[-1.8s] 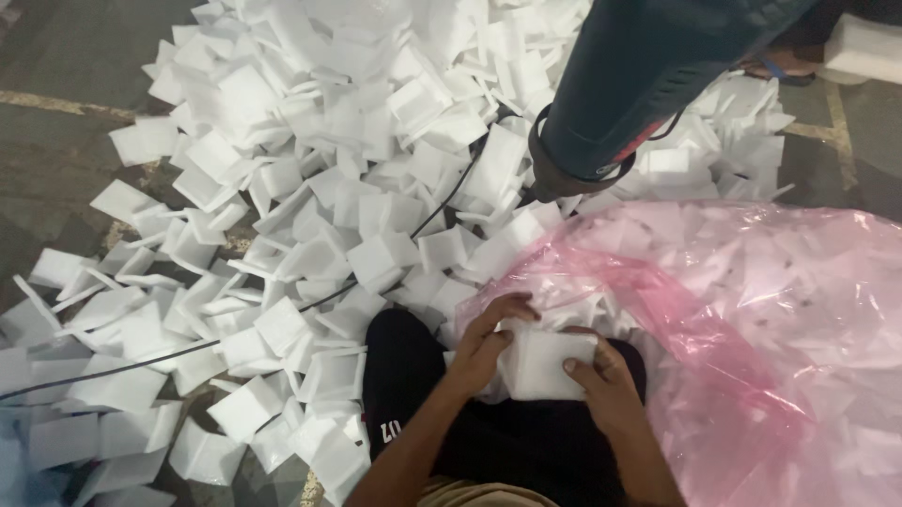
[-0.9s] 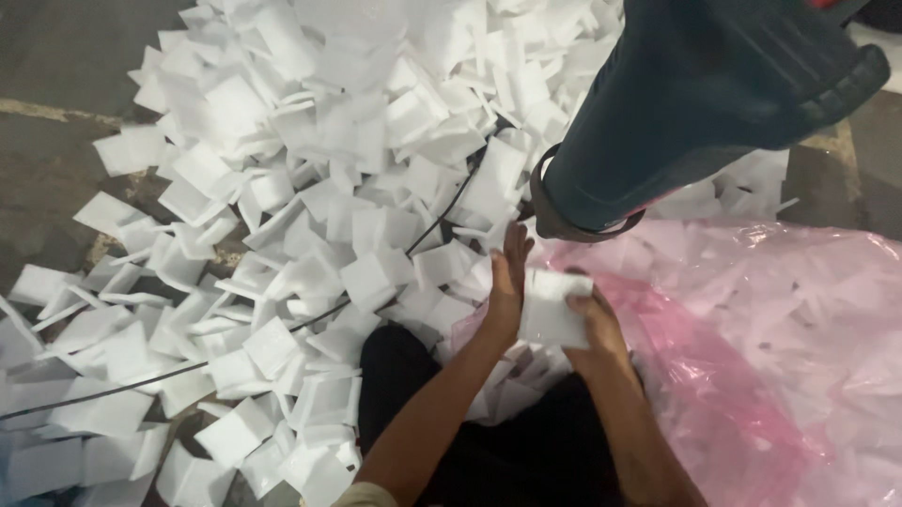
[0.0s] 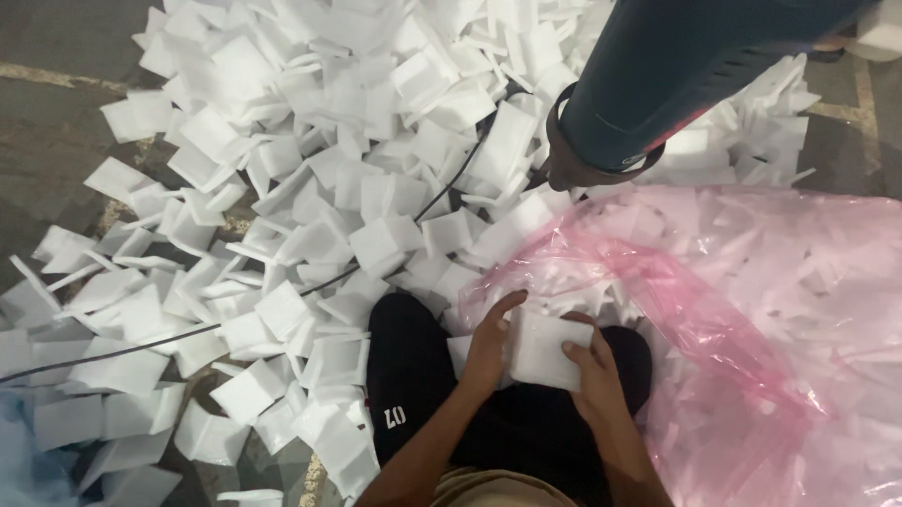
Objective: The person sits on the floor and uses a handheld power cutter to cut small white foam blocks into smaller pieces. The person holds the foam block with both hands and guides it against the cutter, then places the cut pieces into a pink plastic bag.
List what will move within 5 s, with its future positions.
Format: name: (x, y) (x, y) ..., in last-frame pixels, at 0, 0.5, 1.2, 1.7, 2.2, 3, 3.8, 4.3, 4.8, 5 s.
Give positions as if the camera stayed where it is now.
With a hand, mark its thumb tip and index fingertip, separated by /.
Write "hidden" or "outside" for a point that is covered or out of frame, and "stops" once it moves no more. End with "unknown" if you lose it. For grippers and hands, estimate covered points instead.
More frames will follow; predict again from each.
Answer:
white foam corner piece: (548, 351) (553, 331) (559, 273) (584, 367) hidden hidden hidden hidden hidden hidden
white foam corner piece: hidden hidden hidden hidden hidden (472, 320) (508, 342) (521, 284) (523, 261) (523, 295)
left hand: (508, 318)/(524, 292) (526, 319)/(529, 282) (534, 264)/(532, 229) (498, 355)/(483, 307) (420, 234)/(432, 201) (452, 323)/(442, 297) (518, 357)/(492, 305) (526, 281)/(510, 238) (533, 258)/(513, 209) (534, 319)/(512, 259)
right hand: (565, 347)/(565, 317) (573, 325)/(569, 300) (576, 264)/(571, 235) (624, 360)/(619, 346) (645, 346)/(637, 332) (536, 340)/(531, 320) (552, 345)/(547, 305) (578, 280)/(547, 266) (572, 247)/(551, 222) (557, 309)/(561, 259)

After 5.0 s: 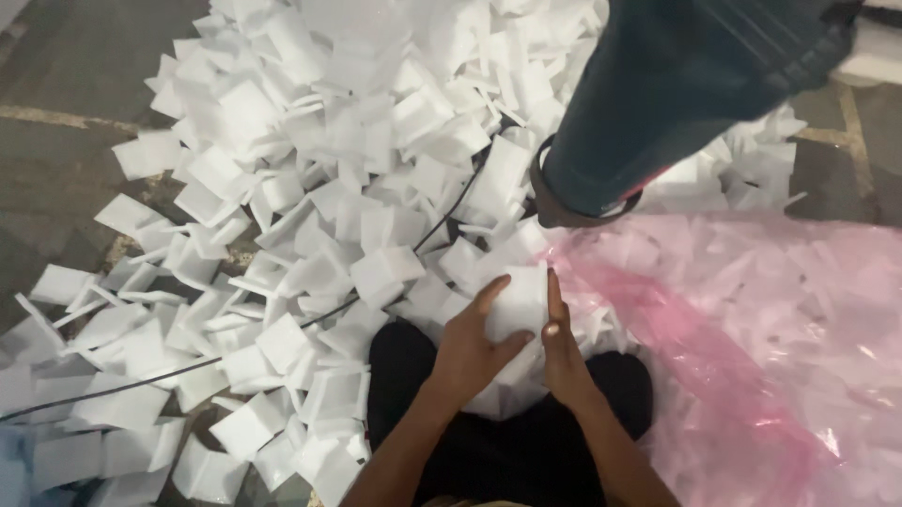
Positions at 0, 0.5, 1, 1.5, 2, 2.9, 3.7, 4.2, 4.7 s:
white foam corner piece: (517, 313) (522, 336) (515, 342) (517, 284) (518, 239) (510, 343) (507, 352) (517, 297) (527, 227)
left hand: (529, 336)/(505, 278) (523, 367)/(497, 297) (517, 328)/(503, 301) (513, 262)/(498, 245) (516, 216)/(498, 198) (492, 363)/(459, 306) (513, 335)/(501, 322) (522, 279)/(511, 266) (527, 207)/(519, 196)
right hand: (551, 326)/(554, 276) (539, 362)/(562, 306) (542, 354)/(550, 308) (564, 283)/(535, 268) (565, 237)/(533, 225) (552, 358)/(550, 324) (535, 342)/(532, 298) (560, 271)/(538, 247) (570, 206)/(542, 193)

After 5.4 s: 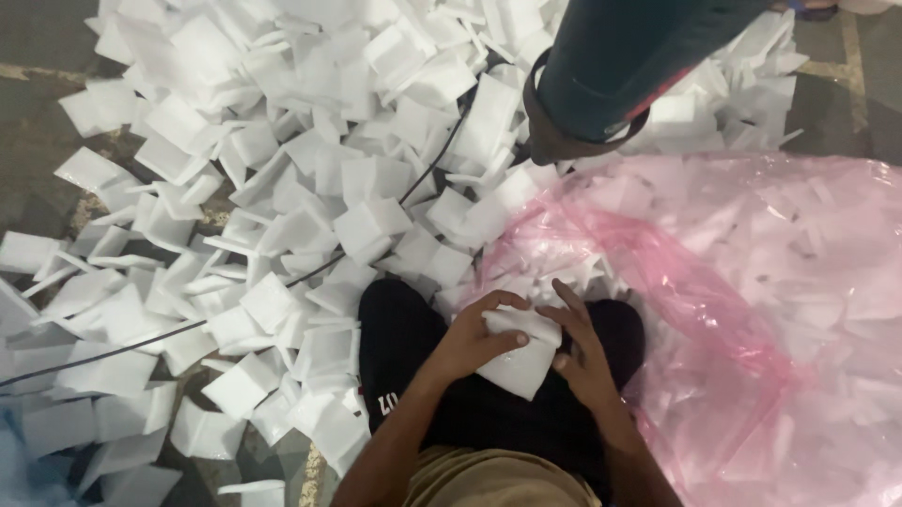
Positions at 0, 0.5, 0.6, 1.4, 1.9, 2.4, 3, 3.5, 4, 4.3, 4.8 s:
white foam corner piece: (520, 351) (508, 311) (501, 296) (500, 290) (511, 316) hidden hidden hidden hidden hidden hidden
white foam corner piece: (371, 227) (371, 227) (371, 227) (371, 227) (371, 227) (371, 227) (422, 287) (464, 337) (473, 356) (482, 356) (501, 290)
left hand: (525, 341)/(526, 311) (505, 324)/(488, 281) (505, 310)/(488, 276) (496, 295)/(471, 251) (499, 323)/(487, 282) (397, 246)/(389, 228) (411, 270)/(388, 240) (464, 343)/(437, 308) (478, 357)/(458, 310) (499, 362)/(472, 306) (502, 284)/(484, 248)
right hand: (556, 357)/(545, 303) (538, 331)/(547, 288) (548, 320)/(542, 279) (536, 321)/(537, 271) (567, 330)/(547, 306) (762, 362)/(766, 344) (501, 343)/(500, 309) (542, 351)/(554, 323) (522, 362)/(542, 307) (540, 352)/(538, 301) (551, 287)/(528, 276)

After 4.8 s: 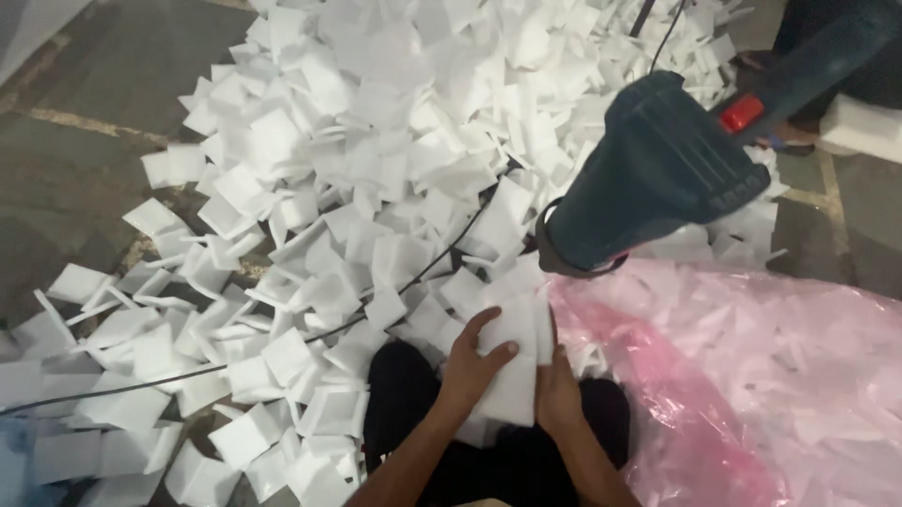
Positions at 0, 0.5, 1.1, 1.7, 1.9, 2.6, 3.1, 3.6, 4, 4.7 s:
white foam corner piece: (514, 352) (517, 313) (506, 389) (505, 382) (513, 345) (513, 308) (567, 407) hidden hidden hidden
white foam corner piece: (385, 308) (385, 308) (385, 308) (385, 308) (385, 308) (385, 308) (385, 308) (385, 308) (385, 308) (430, 366)
left hand: (513, 347)/(498, 311) (527, 302)/(506, 266) (513, 423)/(489, 350) (511, 365)/(493, 322) (515, 329)/(499, 293) (515, 293)/(497, 256) (515, 417)/(498, 365) (439, 395)/(428, 371) (392, 327)/(367, 317) (428, 379)/(421, 354)
right hand: (555, 355)/(534, 342) (562, 307)/(542, 292) (516, 426)/(549, 360) (544, 382)/(531, 349) (556, 346)/(531, 327) (549, 319)/(535, 289) (607, 409)/(616, 379) (597, 373)/(598, 361) (499, 404)/(493, 378) (534, 397)/(527, 376)

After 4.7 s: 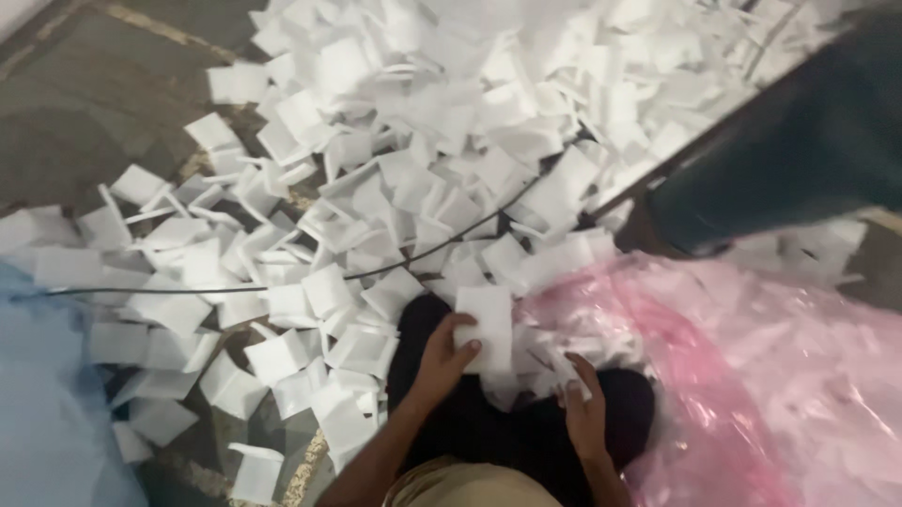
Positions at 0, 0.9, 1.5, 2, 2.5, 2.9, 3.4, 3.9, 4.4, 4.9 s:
white foam corner piece: (483, 330) (555, 358) (577, 288) (562, 358) (559, 360) (577, 289) (578, 271) (567, 360) hidden hidden
left hand: (475, 341)/(471, 316) (556, 356)/(549, 313) (590, 275)/(577, 239) (560, 391)/(553, 322) (563, 365)/(550, 310) (579, 278)/(563, 245) (586, 259)/(566, 227) (574, 360)/(559, 315) (421, 346)/(399, 319) (411, 315)/(418, 290)
right hand: (576, 380)/(570, 358) (592, 368)/(583, 343) (622, 286)/(601, 265) (562, 398)/(606, 339) (575, 387)/(599, 343) (617, 309)/(589, 292) (606, 297)/(605, 274) (576, 391)/(605, 350) (772, 397)/(779, 389) (555, 363)/(540, 334)

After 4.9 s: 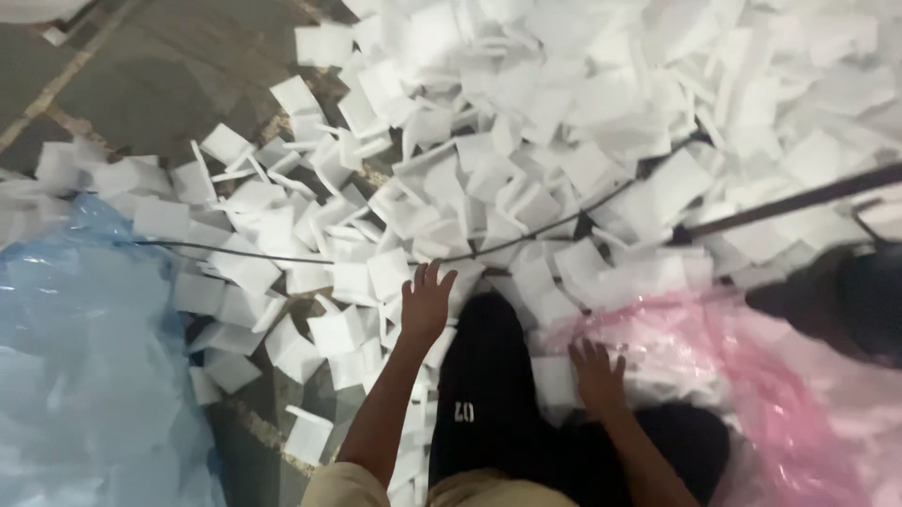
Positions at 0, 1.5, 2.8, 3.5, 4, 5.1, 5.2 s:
white foam corner piece: hidden (585, 399) (605, 354) (595, 383) (627, 331) (565, 364) (574, 380)
left hand: (439, 298)/(450, 274) (569, 411)/(573, 369) (604, 375)/(606, 313) (594, 415)/(593, 343) (635, 325)/(631, 282) (565, 388)/(575, 342) (561, 396)/(570, 347)
right hand: (583, 375)/(573, 341) (623, 424)/(641, 387) (647, 380)/(659, 332) (597, 424)/(640, 381) (677, 360)/(651, 330) (606, 425)/(633, 393) (641, 433)/(649, 403)

